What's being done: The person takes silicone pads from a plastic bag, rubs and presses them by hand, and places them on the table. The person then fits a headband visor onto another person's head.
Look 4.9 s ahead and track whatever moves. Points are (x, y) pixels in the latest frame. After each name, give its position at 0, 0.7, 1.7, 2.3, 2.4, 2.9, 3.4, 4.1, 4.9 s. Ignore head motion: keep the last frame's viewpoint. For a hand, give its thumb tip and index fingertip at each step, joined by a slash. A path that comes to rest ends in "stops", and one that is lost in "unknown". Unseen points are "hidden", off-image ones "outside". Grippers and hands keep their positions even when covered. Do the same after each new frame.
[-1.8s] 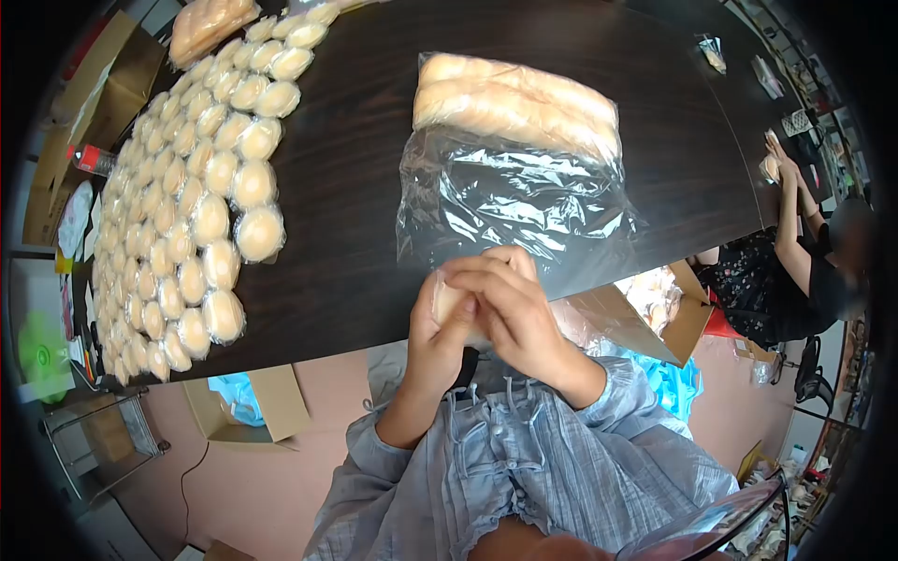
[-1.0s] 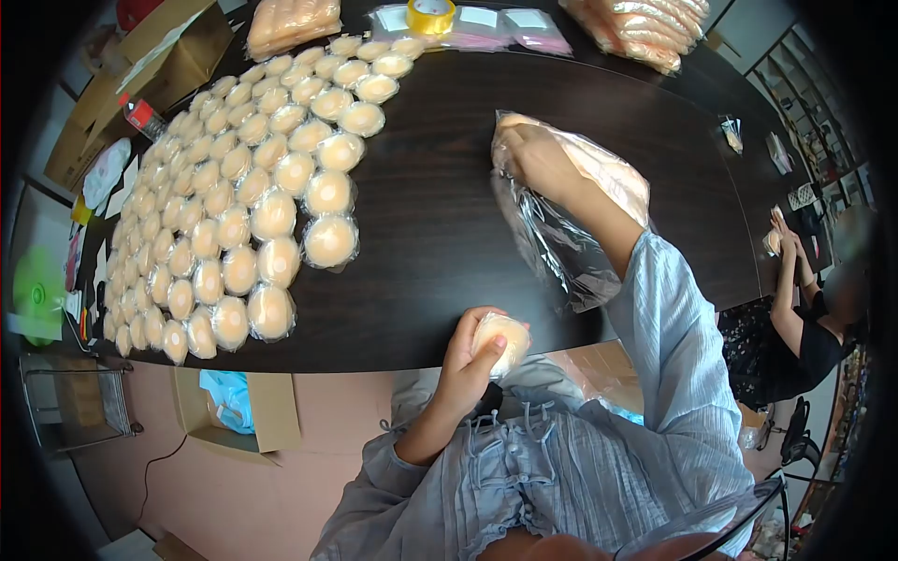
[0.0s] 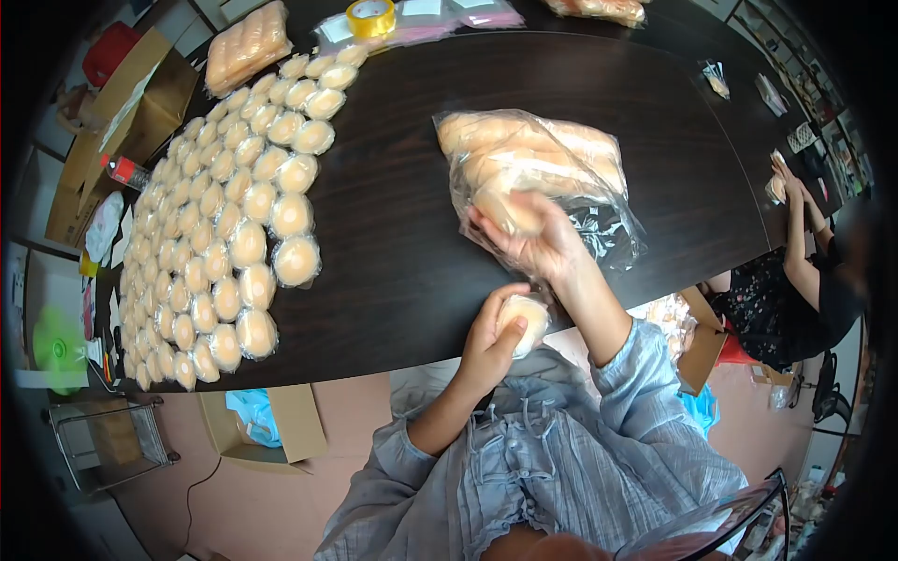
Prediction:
clear plastic bag of pads: (540, 180) (540, 200) stops
stack of wrapped silicone pads: (522, 324) (488, 322) (447, 345) (447, 342) (428, 338) (438, 348) (320, 331) (294, 319) (294, 319)
bunch of wrapped silicone pads: (507, 210) (533, 303) (505, 343) (494, 372) (496, 364) (464, 366) (446, 361) (436, 354) (474, 346)
left hand: (522, 324)/(520, 290) (486, 331)/(500, 308) (459, 342)/(451, 311) (450, 343)/(435, 310) (429, 337)/(411, 307) (432, 351)/(420, 321) (320, 334)/(308, 316) (419, 353)/(415, 336) (397, 331)/(402, 310)
right hand: (519, 189)/(494, 184) (537, 306)/(530, 276) (502, 345)/(506, 345) (478, 353)/(484, 357) (484, 347)/(489, 352) (452, 351)/(463, 354) (433, 342)/(422, 328) (441, 347)/(436, 331) (463, 335)/(469, 331)

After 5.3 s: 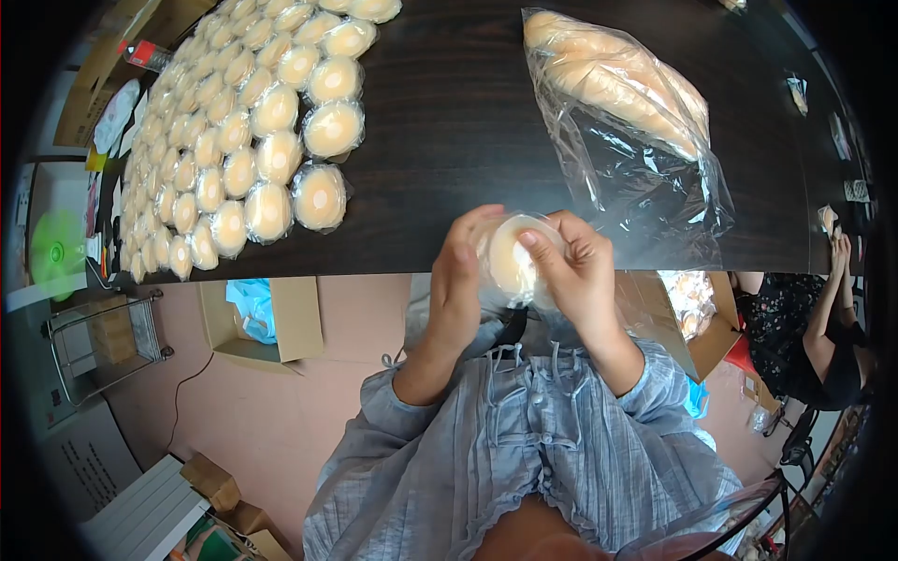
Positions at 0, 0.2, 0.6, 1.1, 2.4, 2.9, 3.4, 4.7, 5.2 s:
bunch of wrapped silicone pads: (522, 259) (527, 266) (542, 244) (534, 259) (535, 259) (518, 272) (534, 266) (621, 214) (631, 286)
stack of wrapped silicone pads: (488, 245) (493, 241) (440, 230) (473, 233) (476, 241) (494, 242) (449, 218) outside outside
left hand: (486, 242)/(490, 210) (497, 248)/(495, 213) (441, 224)/(433, 195) (472, 232)/(467, 201) (474, 225)/(474, 202) (481, 231)/(486, 205) (431, 195)/(432, 159) (637, 145)/(635, 132) (588, 239)/(598, 218)
right hand: (525, 239)/(528, 245) (521, 236)/(521, 232) (540, 229)/(537, 213) (517, 248)/(530, 245) (525, 252)/(519, 245) (507, 254)/(526, 260) (526, 247)/(518, 243) (637, 215)/(626, 203) (650, 248)/(645, 224)

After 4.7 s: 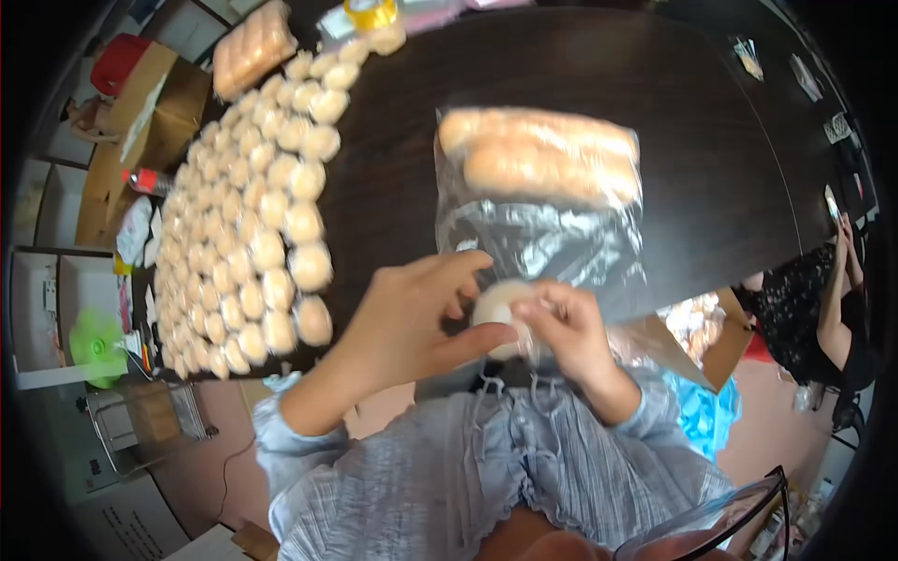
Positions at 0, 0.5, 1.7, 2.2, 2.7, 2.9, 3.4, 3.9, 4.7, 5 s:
bunch of wrapped silicone pads: (505, 317) (525, 371) hidden hidden hidden hidden hidden hidden hidden hidden
stack of wrapped silicone pads: hidden (497, 339) (509, 351) (521, 335) (488, 324) (475, 316) (475, 312) (480, 311) (502, 322) (496, 320)
bunch of wrapped silicone pads: hidden hidden hidden (530, 260) (541, 325) (552, 326) (545, 334) (538, 333) (527, 348) (532, 364)
left hand: (472, 283)/(479, 264) (483, 341)/(500, 316) (497, 358)/(503, 339) (513, 340)/(517, 315) (487, 326)/(495, 306) (481, 317)/(483, 295) (476, 312)/(473, 288) (480, 313)/(478, 289) (504, 327)/(502, 300) (496, 322)/(496, 298)
right hand: (519, 314)/(511, 304) (537, 337)/(528, 320) (473, 161)/(461, 146) (533, 254)/(544, 227) (542, 335)/(534, 306) (548, 322)/(543, 303) (544, 326)/(537, 314) (534, 326)/(533, 327) (520, 328)/(536, 341) (518, 337)/(532, 350)

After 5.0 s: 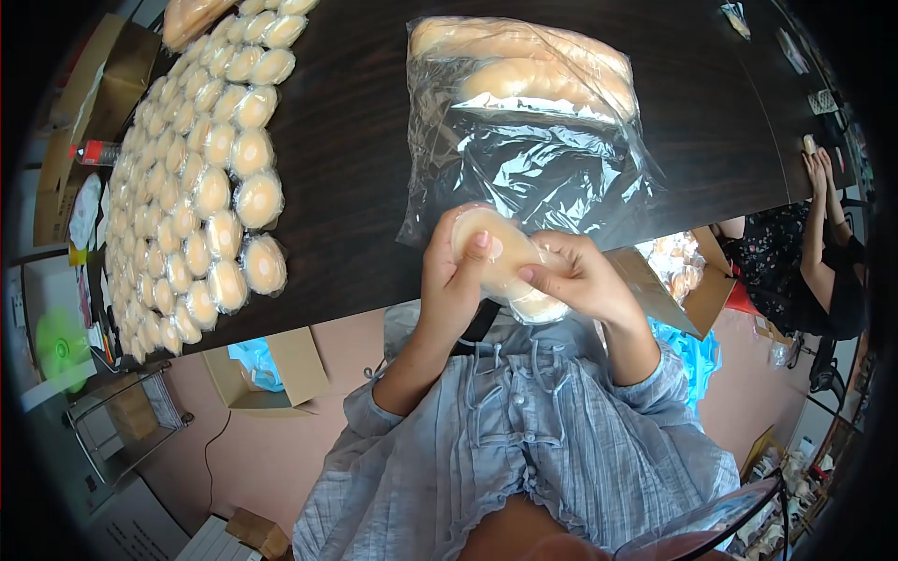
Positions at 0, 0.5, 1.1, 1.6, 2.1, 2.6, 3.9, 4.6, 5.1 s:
stack of wrapped silicone pads: (484, 243) (491, 241) (498, 237) (466, 229) (490, 234) (483, 238) outside stops
bunch of wrapped silicone pads: (537, 290) (554, 290) (537, 279) (551, 243) (530, 261) (548, 278) (527, 194) (531, 263) (529, 260)
left hand: (489, 239)/(487, 211) (480, 227)/(489, 207) (482, 236)/(489, 208) (468, 221)/(449, 188) (487, 230)/(472, 193) (488, 236)/(475, 199) outside (475, 240)/(475, 224) (481, 232)/(486, 211)
right hand: (518, 257)/(535, 274) (539, 251)/(558, 282) (531, 247)/(538, 260) (548, 240)/(548, 231) (527, 253)/(540, 254) (535, 253)/(532, 252) (530, 190)/(531, 178) (536, 255)/(543, 253) (536, 245)/(550, 250)

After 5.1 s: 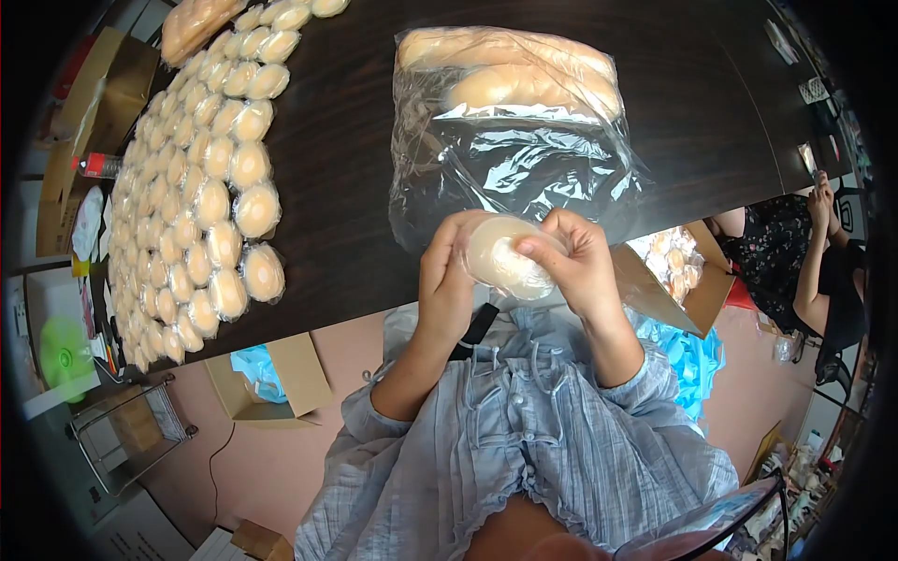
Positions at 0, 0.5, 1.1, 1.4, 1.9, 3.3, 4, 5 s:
bunch of wrapped silicone pads: (516, 259) (549, 253) (548, 227) (511, 241) (530, 254) hidden hidden hidden
stack of wrapped silicone pads: (481, 245) (470, 231) (453, 228) (478, 237) (483, 235) (467, 241) (478, 235) (496, 241)
bunch of wrapped silicone pads: hidden hidden hidden hidden hidden (539, 193) (550, 219) (529, 234)
left hand: (468, 233)/(473, 213) (459, 223)/(470, 205) (449, 220)/(450, 200) (473, 227)/(480, 207) (478, 227)/(479, 206) (466, 239)/(460, 210) (480, 231)/(473, 204) (493, 258)/(492, 208)
right hand: (522, 244)/(536, 248) (548, 234)/(552, 234) (546, 217)/(544, 205) (514, 243)/(512, 234) (534, 233)/(530, 195) (533, 190)/(528, 178) (544, 213)/(541, 195) (535, 215)/(535, 202)

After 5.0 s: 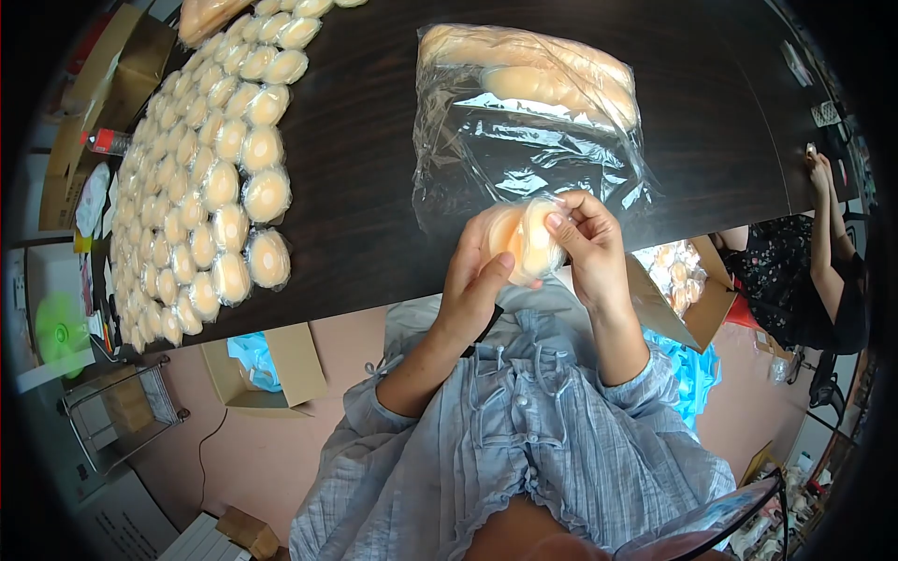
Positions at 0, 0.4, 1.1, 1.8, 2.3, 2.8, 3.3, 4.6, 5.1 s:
clear plastic bag of pads: (530, 123) (530, 123) (530, 123) (525, 114) (528, 100) (529, 96) (556, 123) stops
stack of wrapped silicone pads: (508, 241) (497, 242) (349, 19) stops
bunch of wrapped silicone pads: (542, 237) (525, 254) (550, 183) (510, 77) (503, 69) (555, 129) (556, 231) (554, 242) (553, 243)
left hand: (505, 258)/(506, 209) (511, 261)/(509, 220) (341, 20)/(332, 13) (290, 18)/outside (295, 284)/(274, 228) (555, 208)/(544, 178) (531, 238)/(530, 193) (507, 266)/(516, 253) (514, 261)/(520, 248)
right hand: (549, 218)/(549, 205) (540, 234)/(541, 218) (549, 173)/(540, 149) (520, 90)/(514, 76) (521, 77)/(502, 60) (555, 146)/(545, 118) (597, 214)/(576, 177) (555, 249)/(533, 203) (563, 239)/(533, 210)

